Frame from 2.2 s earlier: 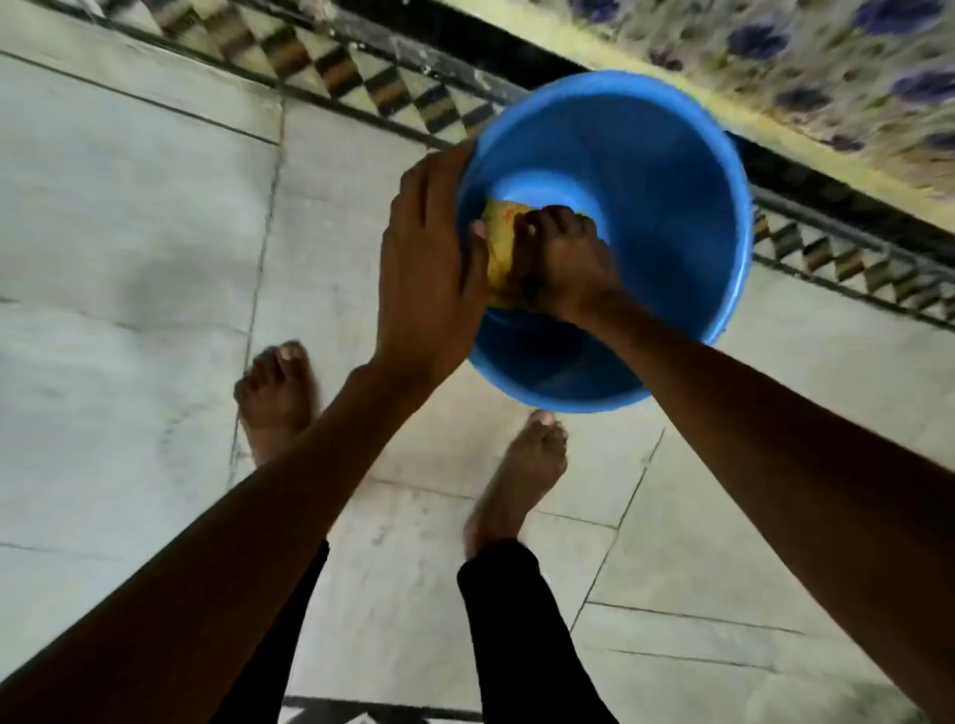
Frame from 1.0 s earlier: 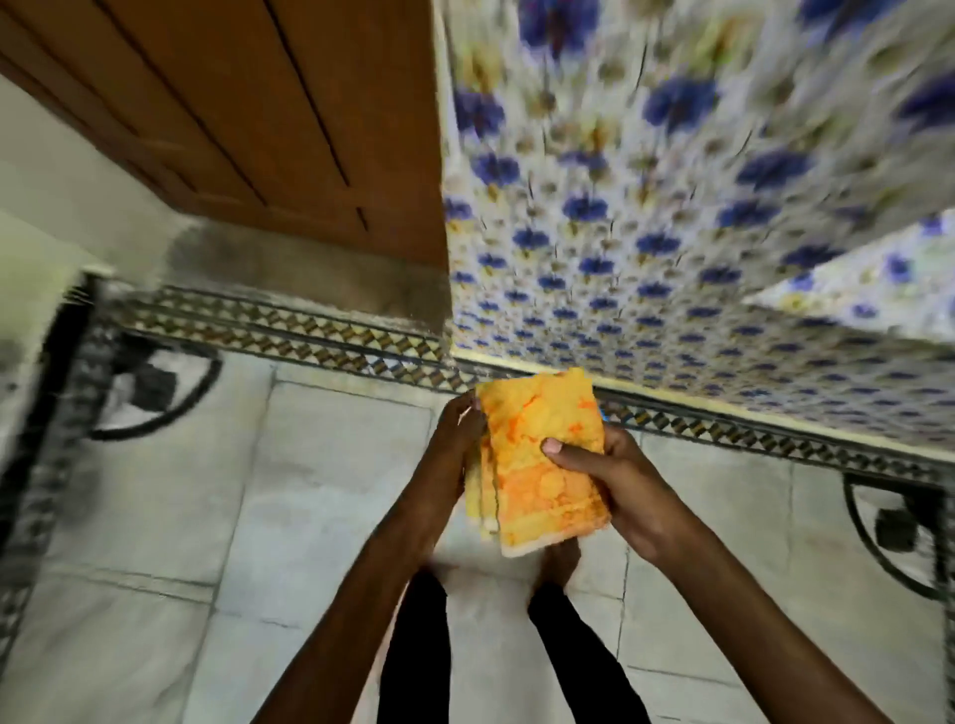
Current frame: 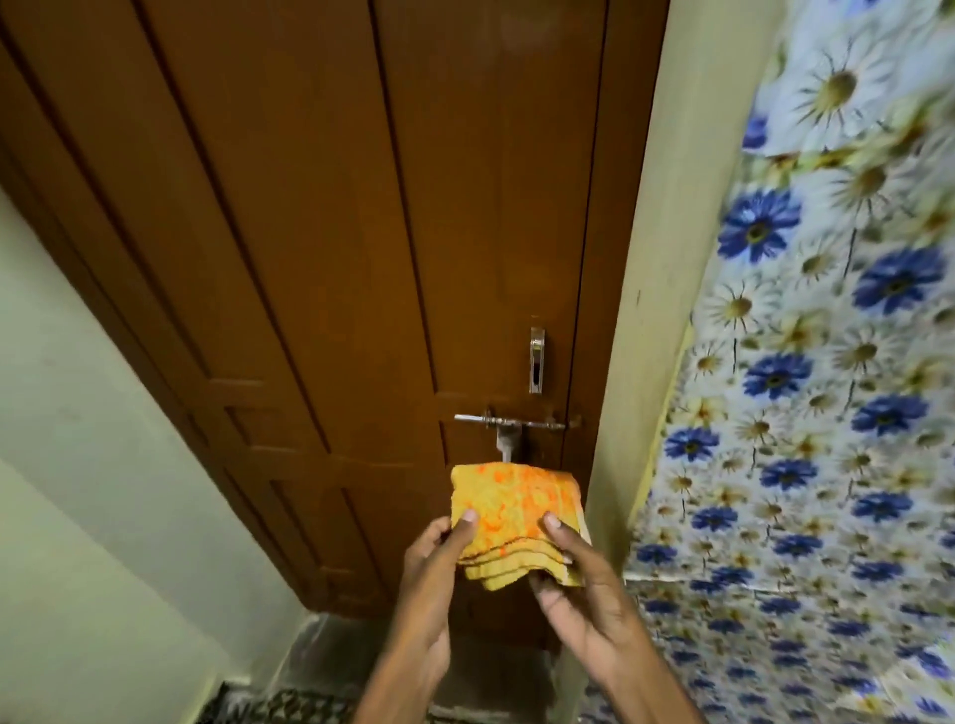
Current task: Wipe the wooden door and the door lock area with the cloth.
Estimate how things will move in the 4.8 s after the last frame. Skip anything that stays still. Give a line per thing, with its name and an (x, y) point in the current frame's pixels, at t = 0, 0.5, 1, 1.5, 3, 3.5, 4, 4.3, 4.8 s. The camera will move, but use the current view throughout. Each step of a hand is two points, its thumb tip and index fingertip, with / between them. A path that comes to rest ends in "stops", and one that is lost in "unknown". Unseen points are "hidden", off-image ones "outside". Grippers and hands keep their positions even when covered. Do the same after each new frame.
yellow-orange cloth: (516, 519) (542, 434) (539, 340) (537, 345) (532, 378) (532, 367) (537, 409) (530, 419) (522, 412)
left hand: (475, 506)/(480, 511) (511, 432)/(510, 432) (480, 304)/(489, 262) stops
right hand: (541, 539)/(524, 513) (525, 428)/(548, 429) (529, 386)/(536, 330) (527, 378)/(531, 333) (530, 400)/(530, 381) (529, 388)/(530, 368) (544, 414)/(548, 401) (534, 417)/(541, 413) (530, 416)/(527, 405)

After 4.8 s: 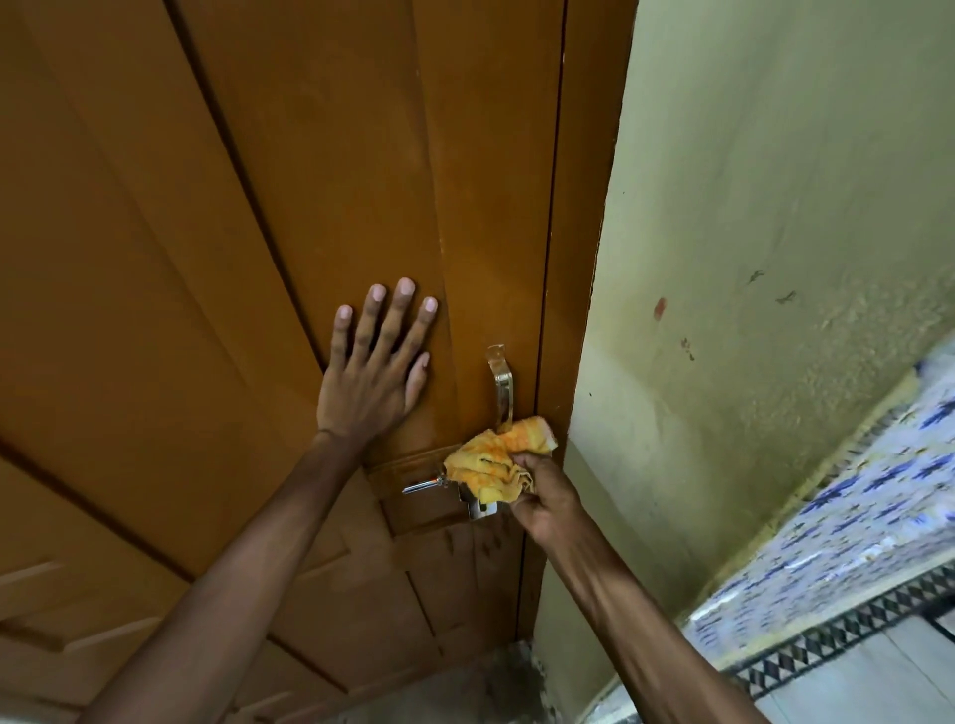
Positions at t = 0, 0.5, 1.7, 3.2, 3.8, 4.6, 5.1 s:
yellow-orange cloth: (495, 461) (507, 456) (546, 431) (517, 442) (549, 381) (545, 428) (560, 498)
right hand: (509, 463)/(498, 451) (522, 461)/(515, 448) (558, 406)/(541, 379) (517, 437)/(515, 395) (512, 413)/(497, 382) (480, 452)/(485, 439) (501, 511)/(482, 466)

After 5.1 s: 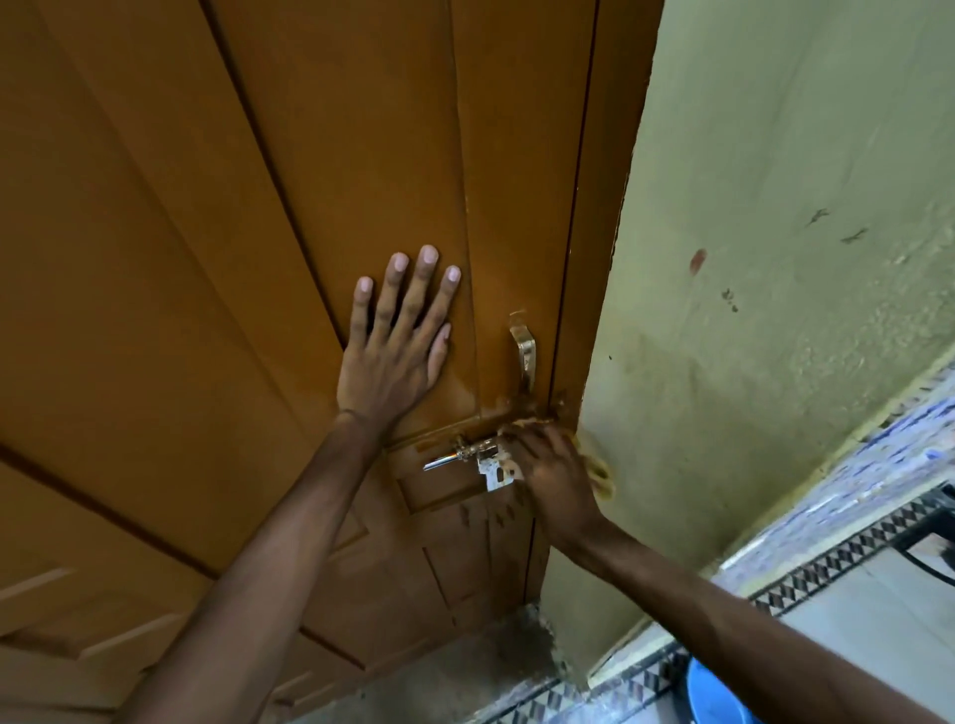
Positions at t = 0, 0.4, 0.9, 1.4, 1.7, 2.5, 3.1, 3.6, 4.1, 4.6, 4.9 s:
yellow-orange cloth: (585, 463) (568, 440) (551, 435) (494, 451) (534, 440) (523, 427) (515, 434) (483, 464) (486, 452) (432, 460) (418, 504)
left hand: (443, 321)/(442, 265) (443, 321)/(441, 265) (445, 325)/(446, 270) (445, 326)/(446, 271) (446, 325)/(447, 272) (442, 326)/(446, 271) (442, 321)/(443, 266) (386, 374)/(397, 326) stops
right hand: (525, 480)/(503, 437) (581, 464)/(581, 423) (506, 471)/(515, 431) (504, 461)/(492, 434) (489, 460)/(501, 431) (524, 443)/(522, 415) (521, 486)/(492, 442) (505, 483)/(481, 435) (453, 482)/(444, 453) (444, 481)/(429, 446) (394, 537)/(382, 509)

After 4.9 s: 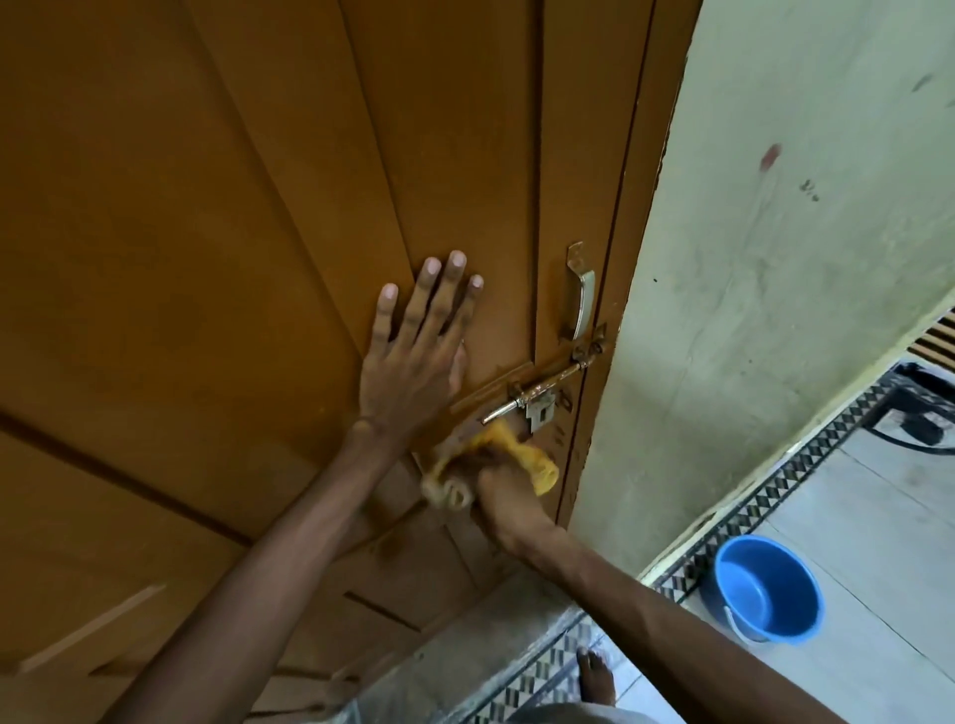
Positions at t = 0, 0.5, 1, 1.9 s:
yellow-orange cloth: (489, 455) (543, 411) (551, 406) (516, 432)
right hand: (474, 490)/(454, 467) (498, 438)/(480, 406) (512, 431)/(495, 408) (475, 466)/(460, 451)

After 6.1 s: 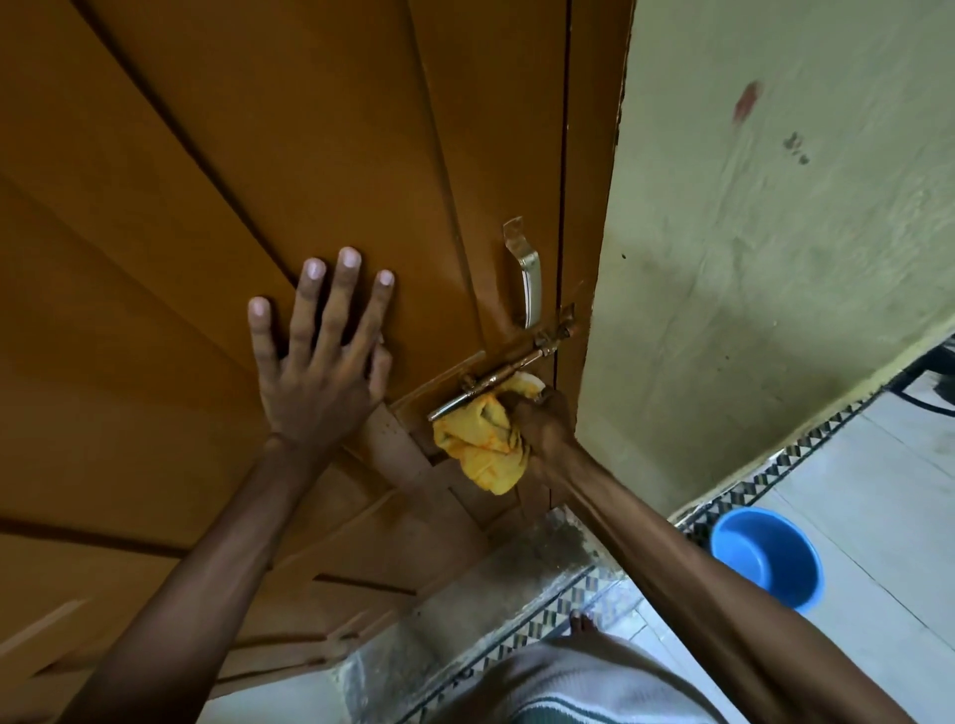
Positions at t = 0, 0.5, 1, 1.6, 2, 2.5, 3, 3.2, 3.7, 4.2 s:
yellow-orange cloth: (485, 439) (490, 447) (495, 454) (515, 416) (474, 459) (603, 467) (589, 425) (564, 433) (531, 451) (564, 451)
metal sliding door bolt with hasp: (497, 379) (497, 379) (497, 379) (497, 379) (497, 379) (497, 379) (526, 404) stops
left hand: (373, 328)/(373, 272) (376, 331)/(377, 273) (372, 330)/(374, 273) (371, 333)/(373, 276) (372, 332)/(376, 271) (484, 442)/(485, 427) (509, 422)/(512, 426) (510, 415)/(511, 428) (462, 413)/(459, 407) (456, 429)/(450, 404)

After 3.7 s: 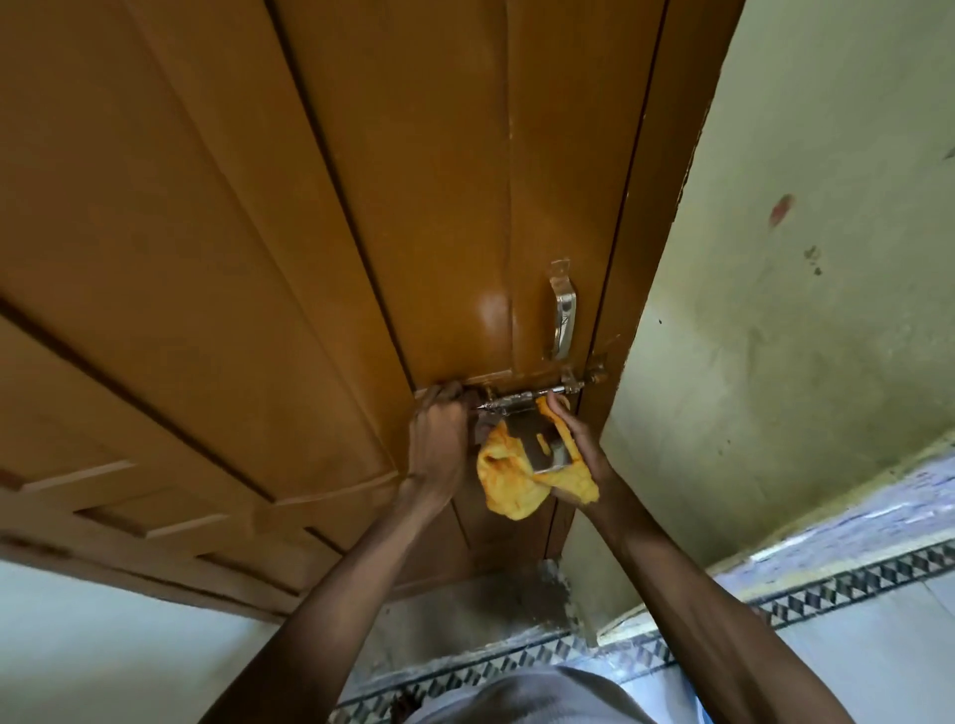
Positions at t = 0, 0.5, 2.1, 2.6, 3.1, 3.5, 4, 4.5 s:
yellow-orange cloth: (522, 472) (553, 482) hidden (554, 521) (584, 432) (534, 390) (554, 391) (488, 413)
metal sliding door bolt with hasp: (522, 413) (522, 416) hidden (519, 413) (514, 417) (490, 408) (502, 410) (451, 413)
right hand: (543, 474)/(552, 407) (535, 444)/(527, 450) unknown

